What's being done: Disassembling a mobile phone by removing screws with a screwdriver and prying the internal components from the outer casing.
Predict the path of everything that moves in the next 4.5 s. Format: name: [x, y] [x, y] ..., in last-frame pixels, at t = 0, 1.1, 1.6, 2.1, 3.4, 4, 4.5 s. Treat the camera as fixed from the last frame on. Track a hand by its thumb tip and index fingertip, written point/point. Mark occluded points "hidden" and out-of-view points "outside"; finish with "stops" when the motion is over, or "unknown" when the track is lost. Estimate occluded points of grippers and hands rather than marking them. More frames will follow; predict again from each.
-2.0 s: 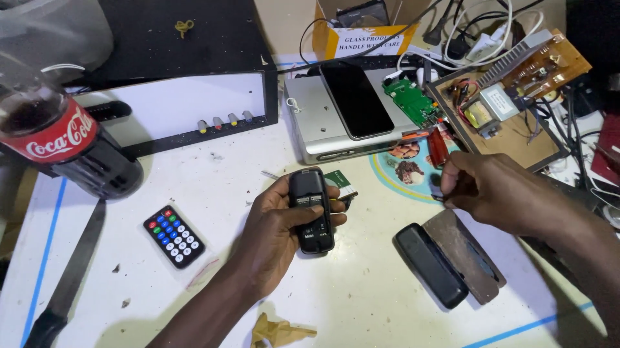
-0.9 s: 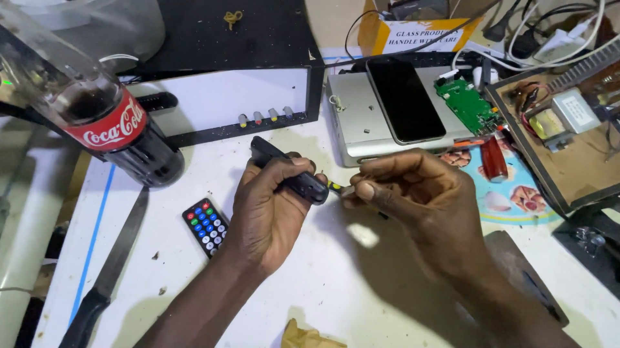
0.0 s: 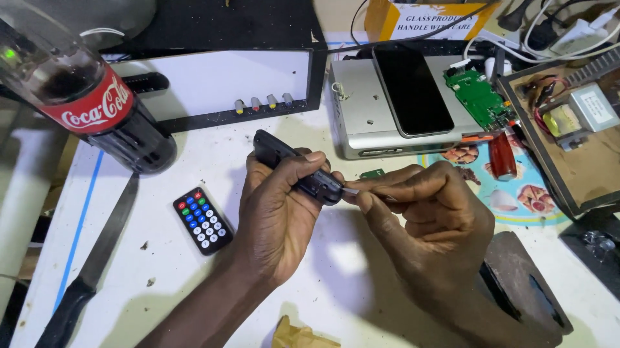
phone body with circuit board and screen: [296, 168] [308, 174] [296, 170] [295, 173] [346, 188] [354, 194] [340, 201]
thin metal prying tool: [355, 193] [355, 206] [351, 200] [347, 205] hidden hidden hidden
left hand: [316, 161]/[290, 154] [332, 176]/[302, 154] [328, 169]/[286, 152] [329, 172]/[279, 156] [377, 200]/[355, 132] [380, 206]/[351, 147] [360, 184]/[353, 149]
right hand: [362, 199]/[388, 200] [363, 209]/[385, 197] [357, 204]/[386, 207] [353, 211]/[380, 214] [384, 170]/[363, 164] [389, 173]/[373, 155] [391, 165]/[376, 156]

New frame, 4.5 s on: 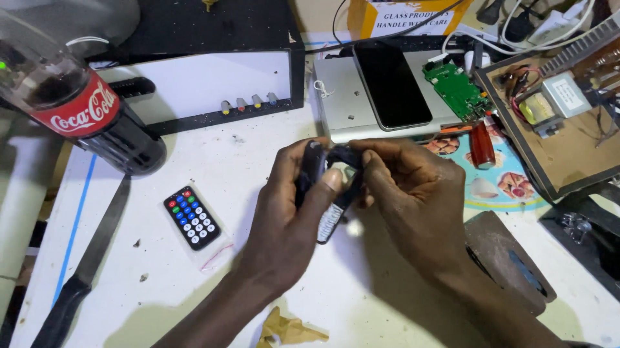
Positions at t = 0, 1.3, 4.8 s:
phone body with circuit board and screen: [318, 191] [312, 185] [340, 151]
black phone front cover with keypad: [345, 179] [409, 171] [409, 171]
left hand: [333, 174]/[329, 142] [279, 146]/[327, 134] unknown
right hand: [363, 156]/[351, 148] [314, 223]/[336, 238] [338, 187]/[353, 207]

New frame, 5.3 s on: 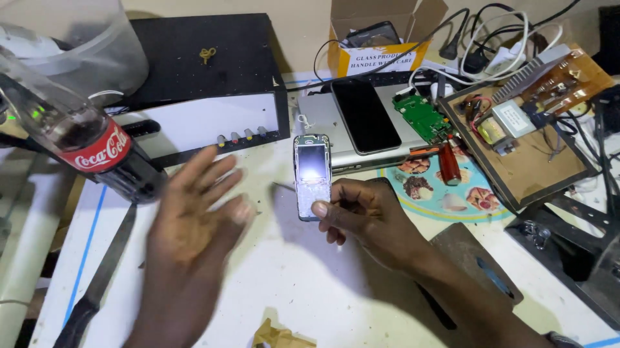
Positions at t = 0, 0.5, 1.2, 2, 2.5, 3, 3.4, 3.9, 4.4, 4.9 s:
phone body with circuit board and screen: [312, 178] [264, 184] [269, 187] [263, 188] [259, 189] [262, 188] [274, 191] [269, 192] [302, 186] [308, 212]
thin metal prying tool: hidden [308, 192] [307, 198] [307, 206] [304, 204] [304, 208] [312, 214] [308, 215] [336, 176] [333, 178]
left hand: [245, 210]/[213, 152] [276, 181]/[270, 173] [289, 179]/[280, 162] [287, 179]/[270, 156] [286, 179]/[268, 164] [288, 181]/[271, 158] [298, 186]/[285, 151] [287, 183]/[271, 162] [267, 180]/[300, 178] [295, 186]/[320, 186]
right hand: [313, 210]/[327, 224] [321, 204]/[317, 180] [313, 206]/[325, 200] [312, 211]/[327, 212] [308, 210]/[323, 212] [310, 212]/[327, 214] [319, 217]/[331, 211] [317, 217]/[333, 210] [343, 177]/[356, 174] [343, 178]/[358, 178]

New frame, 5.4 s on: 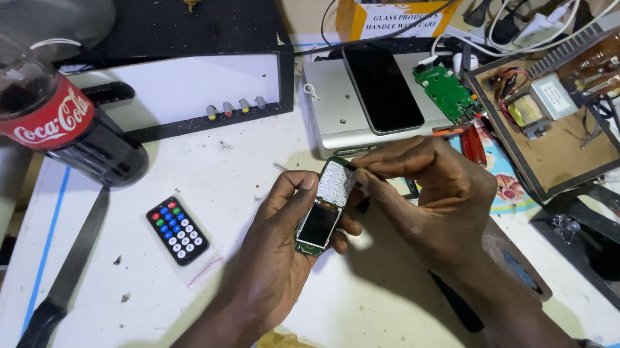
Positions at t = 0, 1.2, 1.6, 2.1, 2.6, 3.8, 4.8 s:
phone body with circuit board and screen: [325, 206] [340, 221] [346, 228] [332, 210] [317, 195] [273, 178] [270, 183]
thin metal prying tool: [356, 171] [369, 175] [380, 185] [363, 177] [357, 180] [333, 192] [329, 195]
left hand: [315, 180]/[327, 185] [331, 191]/[341, 200] [339, 197]/[341, 214] [329, 187]/[333, 194] [312, 180]/[313, 176] [300, 166]/[274, 165] [299, 172]/[275, 163]
right hand: [360, 172]/[383, 173] [381, 179]/[408, 171] [392, 186]/[415, 170] [366, 185]/[384, 178] [363, 183]/[389, 178] [340, 196]/[362, 191] [333, 199]/[359, 200]

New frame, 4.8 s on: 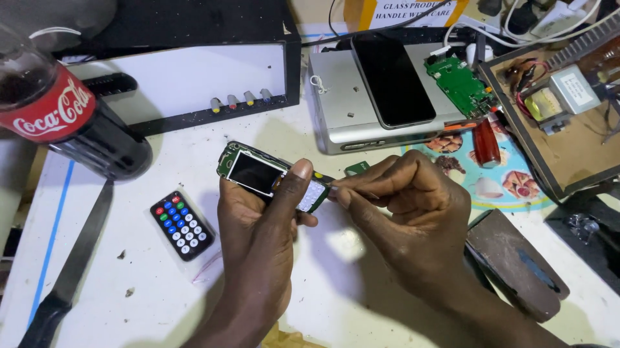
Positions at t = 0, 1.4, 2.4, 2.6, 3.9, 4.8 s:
phone body with circuit board and screen: [274, 178] [291, 174] [333, 199] [330, 199] [319, 208] [320, 215]
thin metal prying tool: [335, 190] [364, 188] [359, 171] [355, 169] [347, 175] [350, 193]
left hand: [304, 167]/[279, 157] [307, 163]/[304, 158] [339, 194]/[324, 160] [326, 184]/[327, 156] [348, 188]/[332, 192] [355, 209]/[351, 205]
right hand: [339, 195]/[366, 197] [374, 189]/[402, 181] [369, 176]/[393, 170] [368, 176]/[391, 171] [361, 180]/[384, 187] [364, 193]/[400, 186]

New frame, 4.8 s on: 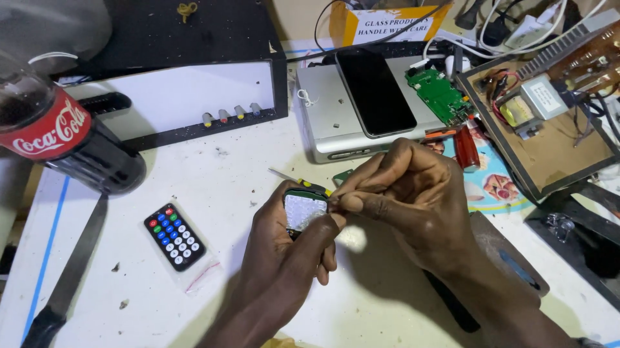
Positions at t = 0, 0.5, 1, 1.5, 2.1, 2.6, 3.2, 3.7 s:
phone body with circuit board and screen: [307, 222] [292, 219] [303, 209] [302, 207] [297, 204] [295, 209] [284, 213] [307, 218]
thin metal prying tool: [333, 200] [318, 191] [312, 201] [311, 197] [307, 199] hidden hidden [312, 209]
left hand: [339, 215]/[337, 212] [265, 166]/[312, 201] [274, 167]/[308, 171] [278, 175]/[280, 197] [262, 176]/[276, 179] [262, 184]/[274, 183] [258, 192]/[271, 213] [277, 191]/[274, 192]
right hand: [347, 200]/[380, 193] [330, 198]/[359, 202] [310, 209]/[335, 211] [311, 205]/[330, 209] [308, 208]/[327, 211] [303, 214]/[320, 221] [285, 230]/[308, 236] [325, 215]/[346, 207]

